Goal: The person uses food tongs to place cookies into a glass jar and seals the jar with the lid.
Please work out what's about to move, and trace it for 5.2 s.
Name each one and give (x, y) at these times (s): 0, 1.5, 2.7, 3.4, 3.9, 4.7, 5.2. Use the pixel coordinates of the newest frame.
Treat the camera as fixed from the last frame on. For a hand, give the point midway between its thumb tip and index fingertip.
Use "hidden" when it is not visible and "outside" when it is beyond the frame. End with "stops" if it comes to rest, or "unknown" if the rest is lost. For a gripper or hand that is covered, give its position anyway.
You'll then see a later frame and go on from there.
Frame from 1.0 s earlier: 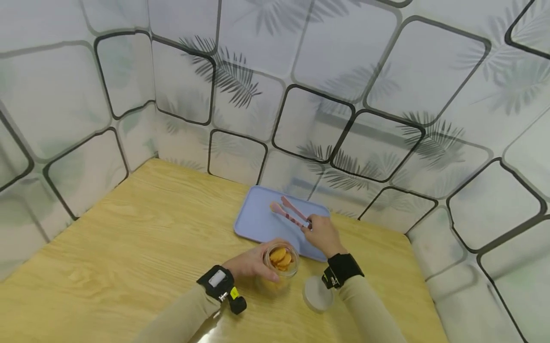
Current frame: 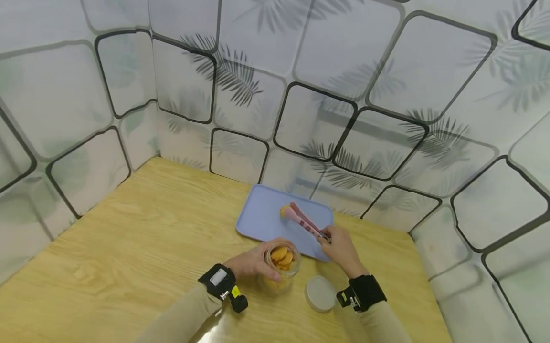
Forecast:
pink-tipped food tongs: (311, 227) (334, 258) (370, 278) (366, 280) stops
round white jar lid: (321, 293) (321, 293) (321, 293) (321, 293) (321, 289) (289, 253) (282, 255)
right hand: (318, 238) (342, 269) (372, 288) (366, 279) (318, 285) (282, 250) (275, 254)

